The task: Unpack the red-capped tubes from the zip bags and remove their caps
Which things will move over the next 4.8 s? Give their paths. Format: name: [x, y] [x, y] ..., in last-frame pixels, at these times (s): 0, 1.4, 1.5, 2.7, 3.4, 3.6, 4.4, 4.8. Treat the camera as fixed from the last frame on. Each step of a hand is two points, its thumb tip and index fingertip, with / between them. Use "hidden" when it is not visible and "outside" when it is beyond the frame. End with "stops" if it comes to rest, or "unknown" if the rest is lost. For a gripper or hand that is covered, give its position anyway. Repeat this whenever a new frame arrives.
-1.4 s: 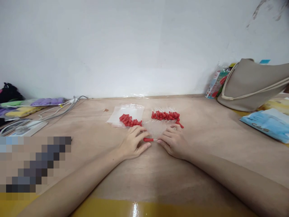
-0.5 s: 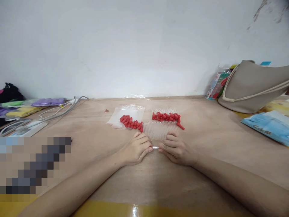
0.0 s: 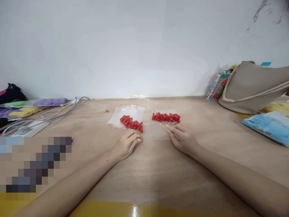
red cap: hidden hidden hidden [148, 135] [149, 142] [149, 145] [139, 141] [123, 119]
clear tube: hidden hidden hidden [158, 131] [154, 142] [155, 145] [165, 132] [169, 128]
left hand: [139, 139]/[140, 141] [165, 135]/[160, 131] [160, 124]/[158, 122] [144, 138]/[147, 136] [151, 143]/[151, 144] [150, 146]/[150, 146] [140, 141]/[141, 142] [127, 120]/[127, 116]
right hand: [170, 133]/[165, 129] [169, 122]/[166, 121] [181, 117]/[178, 115] [164, 134]/[162, 125] [157, 144]/[159, 145] [158, 146]/[159, 147] [169, 134]/[166, 133] [171, 126]/[169, 125]

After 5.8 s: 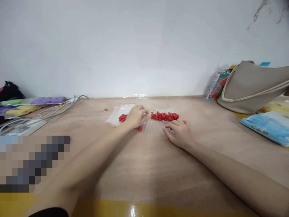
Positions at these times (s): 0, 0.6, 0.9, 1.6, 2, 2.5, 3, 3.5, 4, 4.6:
red cap: hidden [158, 112] [159, 111] [156, 141] [157, 142] [177, 115] [185, 119] hidden hidden hidden
clear tube: hidden hidden [154, 111] [152, 141] [153, 142] [144, 126] [145, 126] hidden hidden hidden
red cap: hidden hidden hidden hidden hidden hidden hidden hidden [178, 115] [162, 121]
left hand: [146, 114]/[147, 114] [155, 111]/[158, 111] [153, 113]/[157, 112] [150, 144]/[151, 142] [150, 144]/[149, 144] [140, 131]/[143, 129] [144, 130]/[147, 130] [151, 141]/[150, 132] [148, 139]/[149, 131] [143, 131]/[146, 121]
right hand: [165, 127]/[167, 129] [168, 126]/[170, 130] [167, 127]/[167, 123] [155, 141]/[157, 142] [158, 143]/[159, 142] [176, 121]/[175, 120] [182, 118]/[183, 120] [179, 115]/[178, 115] [180, 113]/[180, 115] [168, 121]/[165, 122]

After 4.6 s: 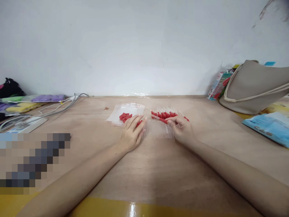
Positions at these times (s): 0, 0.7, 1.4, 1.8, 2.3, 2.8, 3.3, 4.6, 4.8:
red cap: [163, 121] [159, 137] [160, 138] [184, 110] [190, 116] hidden hidden hidden hidden
clear tube: [155, 117] [154, 135] [155, 138] [147, 120] [147, 126] hidden hidden hidden hidden
left hand: [144, 130]/[148, 120] [151, 137]/[153, 135] [150, 140]/[150, 139] [140, 128]/[146, 120] [146, 131]/[150, 130] [147, 139]/[149, 129] [147, 138]/[149, 131] [152, 137]/[152, 136] [151, 138]/[152, 138]
right hand: [170, 120]/[167, 121] [158, 137]/[156, 136] [162, 140]/[160, 137] [184, 113]/[182, 110] [186, 116]/[186, 118] [181, 117]/[186, 120] [188, 116]/[188, 116] [158, 138]/[159, 137] [159, 139]/[159, 137]

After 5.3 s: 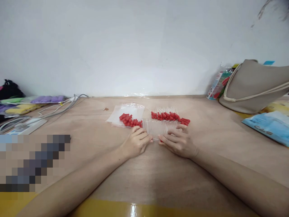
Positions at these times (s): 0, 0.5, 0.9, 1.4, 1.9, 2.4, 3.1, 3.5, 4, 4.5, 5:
red cap: [160, 140] [169, 133] [189, 111] [189, 116] [187, 116] hidden hidden hidden hidden hidden hidden
clear tube: [155, 140] [150, 133] [142, 122] [146, 126] hidden hidden hidden hidden hidden hidden hidden
red cap: hidden hidden hidden hidden hidden [175, 116] [174, 117] [163, 134] [159, 137] [160, 140] [178, 118]
clear tube: hidden hidden hidden hidden hidden hidden [168, 115] [154, 132] [156, 136] [157, 139] [153, 131]
left hand: [151, 140]/[152, 139] [144, 135]/[147, 134] [139, 126]/[144, 120] [147, 132]/[149, 130] [151, 139]/[151, 132] [150, 136]/[150, 133] [148, 134]/[152, 123] [151, 134]/[153, 129] [156, 138]/[157, 137] [154, 140]/[156, 140] [148, 132]/[150, 129]
right hand: [163, 141]/[160, 138] [170, 132]/[167, 130] [188, 112]/[188, 107] [185, 116]/[185, 117] [185, 114]/[184, 115] [177, 114]/[180, 116] [177, 120]/[177, 121] [167, 136]/[166, 135] [160, 139]/[158, 136] [163, 140]/[160, 138] [179, 122]/[176, 118]

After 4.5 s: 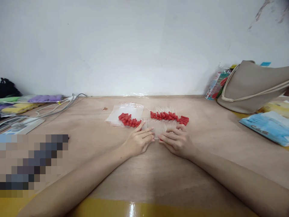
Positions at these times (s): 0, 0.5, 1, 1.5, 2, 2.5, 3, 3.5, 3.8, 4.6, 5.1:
red cap: [159, 139] [177, 118] [185, 113] [186, 114] [186, 114] [185, 113] stops
clear tube: [156, 139] [152, 130] [146, 125] hidden hidden hidden hidden hidden hidden hidden hidden
red cap: hidden hidden hidden hidden hidden [172, 114] [166, 124] [162, 134] [160, 136] [176, 125] [190, 115]
clear tube: hidden hidden hidden hidden hidden hidden [158, 121] [154, 133] [155, 136] [149, 131] [147, 124]
left hand: [153, 140]/[155, 139] [147, 132]/[149, 129] [144, 127]/[149, 124] [154, 136]/[154, 128] [152, 134]/[152, 129] [149, 134]/[151, 131] [149, 132]/[153, 123] [151, 134]/[153, 132] [152, 137]/[154, 136] [145, 133]/[148, 131] [144, 127]/[149, 125]
right hand: [162, 140]/[159, 137] [178, 122]/[175, 118] [185, 115]/[185, 114] [183, 116]/[183, 117] [185, 113]/[184, 113] [170, 113]/[171, 116] [171, 126]/[169, 125] [160, 137]/[159, 130] [161, 138]/[159, 136] [176, 128]/[172, 124] [188, 116]/[189, 114]

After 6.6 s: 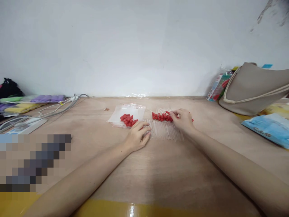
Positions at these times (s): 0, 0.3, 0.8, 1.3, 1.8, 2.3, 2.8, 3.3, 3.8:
red cap: [168, 113] [166, 132] [161, 137] [162, 139] [198, 113] [198, 118] [192, 120] hidden hidden
clear tube: [163, 110] [156, 130] [157, 135] [158, 139] [151, 122] [153, 126] hidden hidden hidden
left hand: [149, 133]/[152, 130] [152, 134]/[157, 124] [155, 138]/[157, 134] [155, 141]/[156, 139] [146, 129]/[152, 121] [153, 129]/[155, 127] [154, 139]/[155, 128] [153, 137]/[155, 131] [153, 137]/[154, 132]
right hand: [171, 114]/[170, 116] [171, 132]/[167, 131] [160, 138]/[157, 131] [163, 141]/[159, 139] [191, 117]/[192, 114] [193, 119]/[195, 118] [189, 120]/[191, 121] [177, 119]/[175, 117] [175, 118]/[173, 116]

